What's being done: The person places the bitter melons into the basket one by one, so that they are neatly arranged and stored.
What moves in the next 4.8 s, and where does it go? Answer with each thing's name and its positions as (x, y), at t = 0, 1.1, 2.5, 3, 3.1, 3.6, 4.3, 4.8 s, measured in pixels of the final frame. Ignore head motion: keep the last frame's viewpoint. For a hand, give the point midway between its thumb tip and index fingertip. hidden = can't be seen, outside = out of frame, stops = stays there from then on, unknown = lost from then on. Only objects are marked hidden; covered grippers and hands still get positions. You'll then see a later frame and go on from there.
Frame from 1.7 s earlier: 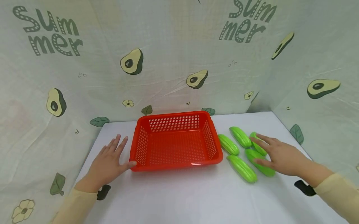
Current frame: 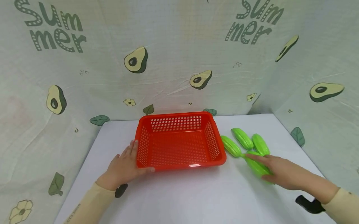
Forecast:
green bitter melon: (257, 167) (170, 136) (154, 145) (154, 145) (154, 145) (151, 147) stops
green bitter melon: (256, 155) (256, 155) (256, 155) (256, 155) (256, 155) (256, 155) (256, 155) (259, 164)
right hand: (256, 171) (166, 135) (150, 143) (151, 144) (151, 144) (156, 141) (255, 152) (263, 167)

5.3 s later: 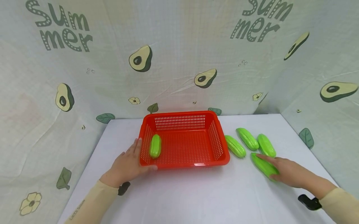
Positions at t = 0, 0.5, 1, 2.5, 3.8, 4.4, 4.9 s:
green bitter melon: (265, 166) (265, 167) (267, 167) (208, 129) (173, 141) (168, 142) (168, 143)
right hand: (267, 170) (266, 170) (268, 171) (206, 128) (170, 140) (165, 142) (164, 143)

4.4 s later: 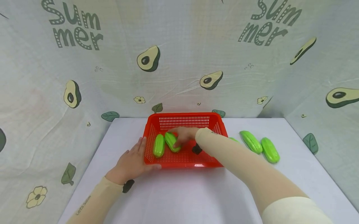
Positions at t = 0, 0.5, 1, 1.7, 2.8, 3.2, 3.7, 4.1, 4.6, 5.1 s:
right hand: (170, 142) (169, 142) (168, 142) (181, 136) (275, 148) (272, 151) stops

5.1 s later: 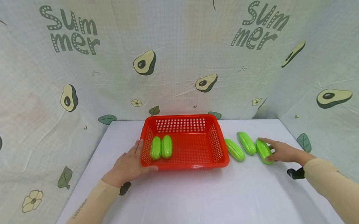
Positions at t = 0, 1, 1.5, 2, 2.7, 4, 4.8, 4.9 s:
green bitter melon: (264, 152) (243, 124) (195, 131) (184, 141) (180, 143) (177, 145) stops
right hand: (265, 152) (245, 125) (194, 131) (181, 141) (178, 144) (175, 144) (179, 141) (181, 140)

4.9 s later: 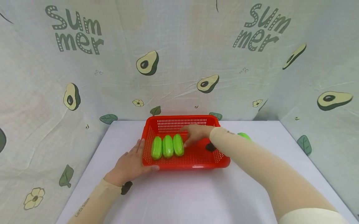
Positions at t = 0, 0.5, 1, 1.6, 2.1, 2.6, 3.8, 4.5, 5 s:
green bitter melon: (245, 137) (245, 137) (245, 137) (248, 142) (248, 143) (256, 137) (202, 130) (192, 142) (190, 145)
right hand: (182, 140) (219, 136) (258, 148) (249, 142) (248, 144) (255, 137) (201, 130) (189, 142) (187, 145)

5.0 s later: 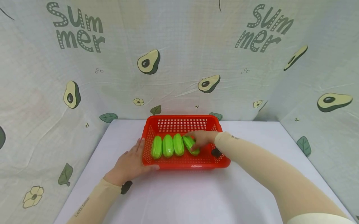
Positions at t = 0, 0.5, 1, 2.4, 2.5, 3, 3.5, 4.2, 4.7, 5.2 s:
right hand: (187, 145) (186, 146) (186, 146) (186, 146) (186, 146) (192, 137) (239, 141) (234, 151) stops

